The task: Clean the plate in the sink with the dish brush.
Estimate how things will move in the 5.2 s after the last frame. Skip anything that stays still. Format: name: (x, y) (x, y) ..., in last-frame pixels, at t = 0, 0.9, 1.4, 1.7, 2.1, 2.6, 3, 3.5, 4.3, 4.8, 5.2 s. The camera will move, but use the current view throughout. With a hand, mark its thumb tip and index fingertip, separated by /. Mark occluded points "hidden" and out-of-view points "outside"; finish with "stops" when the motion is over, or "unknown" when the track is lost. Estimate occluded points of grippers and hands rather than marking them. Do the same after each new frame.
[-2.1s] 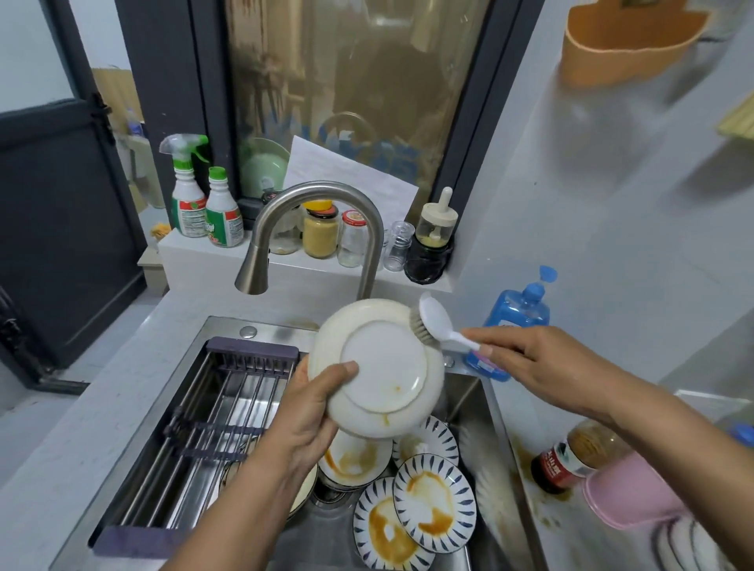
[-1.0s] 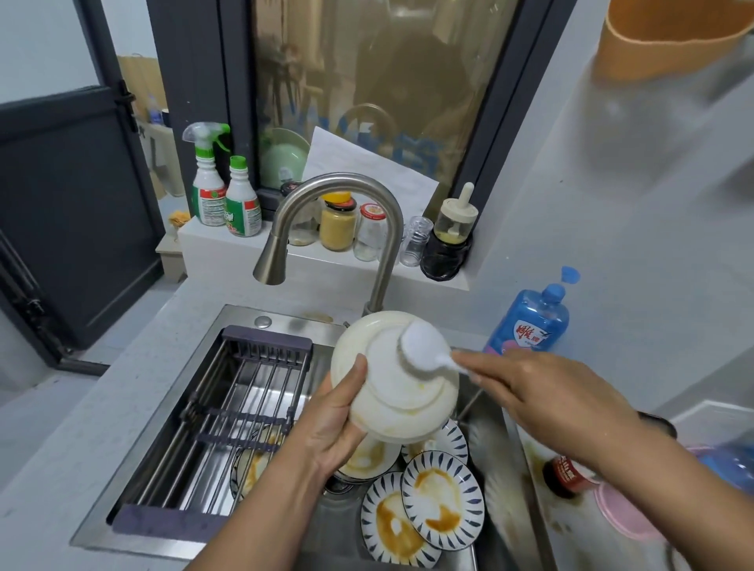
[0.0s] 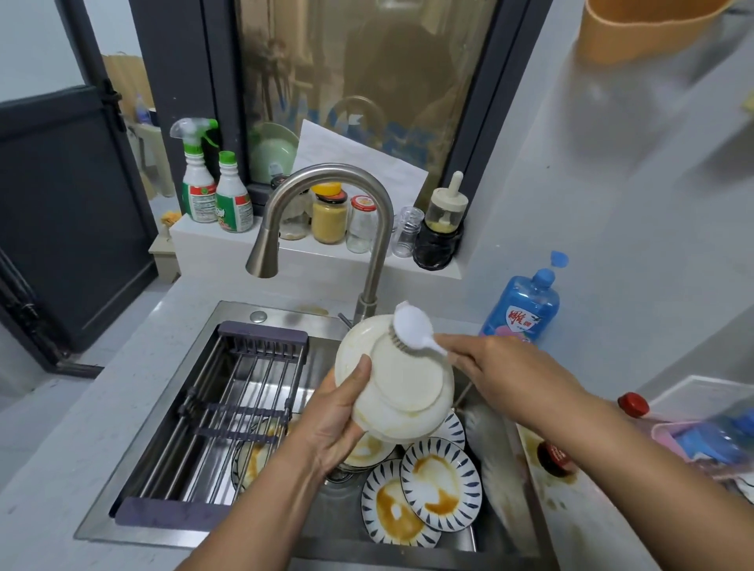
white dish brush: (434, 345) (480, 398) (446, 398) (411, 416) (388, 422) (387, 420) (413, 408) (410, 404) (422, 416) (428, 413) (422, 414)
blue-striped plate: (394, 378) (422, 384) (381, 420) (340, 429) (318, 437) (297, 445) (299, 443) stops
white dark-rimmed plate: (365, 445) (365, 445) (365, 445) (365, 445) (365, 445) (365, 445) (365, 445) (365, 445) (405, 365) (420, 346) (457, 315)
left hand: (372, 363)/(383, 350) (383, 406)/(378, 421) (382, 465)/(375, 456) (359, 466)/(358, 461) (346, 458)/(347, 457) (326, 459)/(330, 457) (332, 445)/(342, 452) (366, 453)/(370, 459) (366, 458)/(366, 456) (392, 448)/(388, 442) (409, 447)/(400, 423)
right hand: (445, 350)/(427, 331) (456, 403)/(457, 406) (433, 401)/(439, 422) (409, 424)/(423, 445) (387, 428)/(404, 444) (387, 424)/(397, 441) (413, 411)/(411, 429) (412, 403)/(402, 413) (423, 422)/(427, 439) (425, 417)/(419, 413) (437, 411)/(421, 400)

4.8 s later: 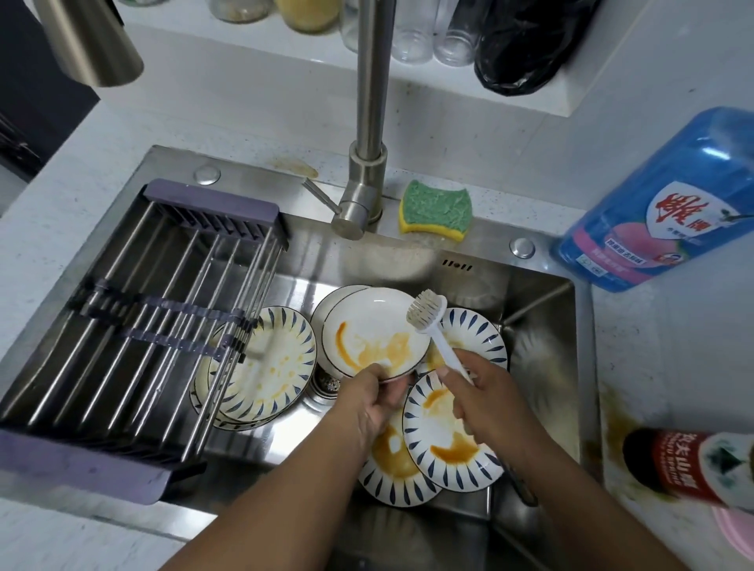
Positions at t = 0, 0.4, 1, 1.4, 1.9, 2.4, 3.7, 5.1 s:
white dish brush: (450, 357) (430, 373) (451, 428) (410, 420) (426, 468) (492, 346) (351, 413) (439, 358)
white dark-rimmed plate: (376, 334) (423, 372) (329, 449) hidden hidden hidden hidden hidden
left hand: (394, 381)/(392, 369) (406, 410)/(403, 364) (343, 409)/(364, 324) (350, 500)/(392, 409) (327, 361)/(361, 350) (331, 436)/(349, 345) (331, 533)/(361, 397) (298, 513)/(354, 407)
right hand: (443, 363)/(435, 354) (458, 377)/(435, 347) (499, 458)/(461, 396) (463, 471)/(420, 381) (463, 526)/(432, 428) (523, 384)/(494, 314) (380, 454)/(367, 363) (530, 427)/(465, 337)

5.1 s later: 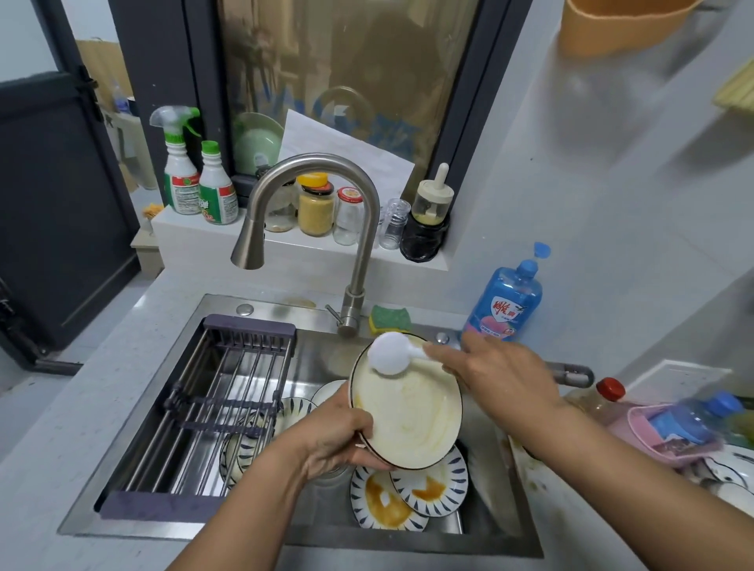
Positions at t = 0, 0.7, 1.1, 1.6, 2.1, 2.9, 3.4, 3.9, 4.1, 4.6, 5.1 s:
white dish brush: (421, 353) (493, 346) (448, 337) (437, 346) (461, 345) (464, 364) (477, 345) (431, 342) (461, 331) (430, 380) (426, 366)
white dark-rimmed plate: (405, 400) (429, 366) (391, 385) (394, 385) (378, 352) (372, 360) (412, 381) (394, 395) (399, 382) stops
left hand: (373, 439)/(388, 391) (432, 424)/(427, 364) (402, 401)/(387, 360) (401, 405)/(393, 365) (379, 362)/(365, 333) (364, 361)/(360, 359) (399, 393)/(402, 362) (396, 405)/(398, 364) (396, 396)/(387, 354) (378, 341)/(381, 353) (376, 357)/(382, 355)
right hand: (454, 373)/(428, 341) (469, 354)/(469, 357) (462, 332)/(442, 330) (448, 343)/(432, 342) (475, 345)/(459, 343) (473, 366)/(458, 353) (444, 360)/(445, 338) (446, 342)/(427, 324) (475, 330)/(462, 344) (443, 390)/(435, 380) (441, 372)/(437, 382)

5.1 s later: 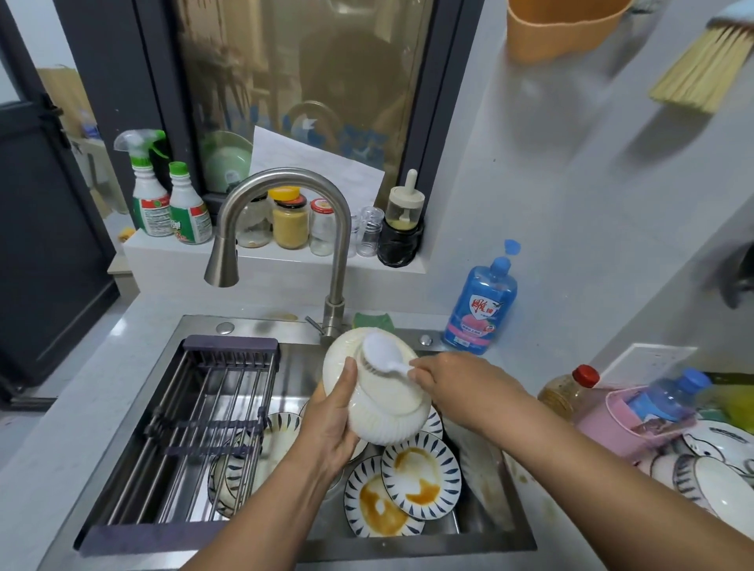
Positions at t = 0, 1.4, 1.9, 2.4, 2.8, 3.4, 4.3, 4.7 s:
white dish brush: (404, 369) (410, 346) (451, 363) (432, 410) (399, 408) (364, 414) (377, 423) (389, 410)
white dark-rimmed plate: (377, 386) (367, 400) (390, 392) (376, 417) (339, 425) (305, 436) (270, 458) (268, 456)
left hand: (354, 364)/(361, 362) (358, 417)/(367, 377) (378, 433)/(403, 399) (352, 428)/(331, 442) (332, 461)/(330, 460) (328, 456)/(329, 454) (310, 441)/(331, 448) (340, 449)/(344, 451)
right hand: (419, 373)/(417, 383) (420, 341)/(412, 348) (428, 355)/(429, 389) (410, 427)/(416, 430) (375, 416)/(381, 420) (361, 423)/(367, 433) (372, 430)/(380, 446) (387, 415)/(389, 428)

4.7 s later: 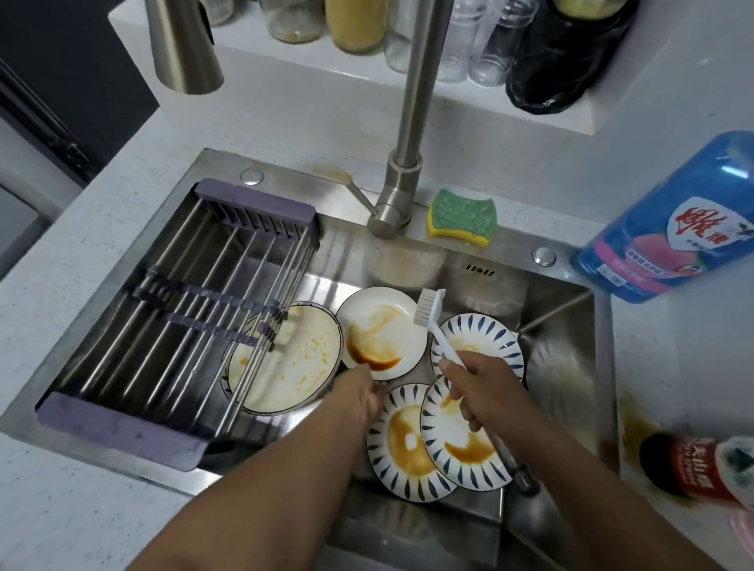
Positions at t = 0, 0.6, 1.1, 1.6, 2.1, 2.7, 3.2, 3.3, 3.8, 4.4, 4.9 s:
white dish brush: (449, 353) (465, 346) (443, 366) (430, 387) (420, 378) (398, 427) (452, 517) (436, 511) (372, 423) (472, 391) (428, 496)
white dark-rimmed plate with heavy sauce stain: (381, 333) (398, 325) (435, 335) (362, 481) hidden hidden hidden hidden hidden hidden hidden
left hand: (374, 369)/(381, 370) (387, 376)/(385, 363) (415, 403)/(416, 362) (386, 409)/(406, 355) (365, 441)/(400, 367) (360, 522)/(399, 435) (361, 513)/(381, 395) (354, 520)/(384, 394) (362, 515)/(405, 422) (352, 488)/(394, 401) (347, 369)/(359, 349)
right hand: (444, 360)/(441, 378) (467, 351)/(452, 359) (464, 368)/(441, 344) (454, 397)/(428, 355) (452, 400)/(423, 342) (443, 458)/(405, 391) (483, 539)/(450, 482) (463, 530)/(433, 473) (384, 440)/(371, 384) (497, 421)/(464, 365) (447, 515)/(427, 463)

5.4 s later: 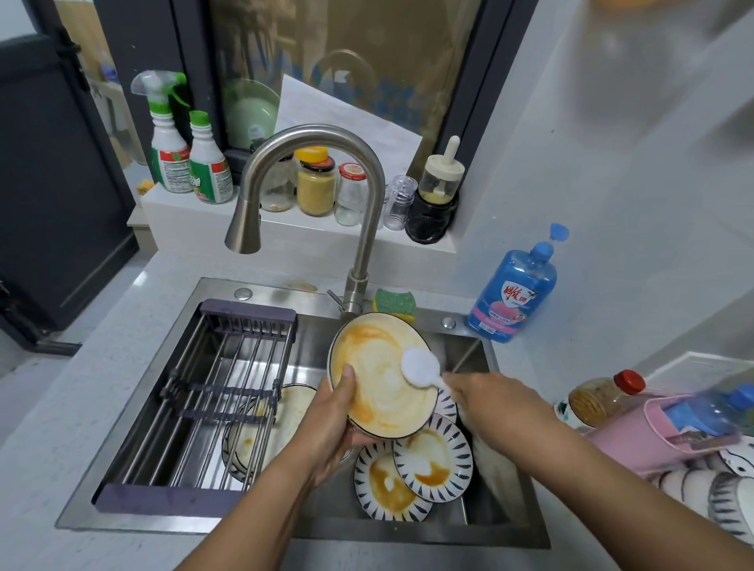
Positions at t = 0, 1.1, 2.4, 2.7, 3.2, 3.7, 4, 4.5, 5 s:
white dish brush: (441, 384) (416, 433) (462, 375) (453, 372) (404, 388) (452, 346) (456, 352) (455, 346) (411, 380)
white dark-rimmed plate with heavy sauce stain: (384, 374) (391, 377) (371, 367) (361, 362) (388, 370) (369, 368) (379, 372) (388, 379) (365, 382)
left hand: (352, 366)/(361, 364) (368, 366)/(371, 368) (373, 407)/(365, 376) (362, 416)/(353, 374) (374, 430)/(385, 384) (354, 407)/(361, 381) (357, 392)/(366, 384) (368, 418)/(404, 386) (371, 396)/(360, 355)
right hand: (466, 396)/(443, 381) (428, 426)/(411, 419) (488, 386)/(481, 365) (480, 376)/(461, 349) (435, 391)/(413, 363) (444, 366)/(457, 389) (428, 376)/(437, 385) (428, 360)/(425, 375) (455, 403)/(431, 364)

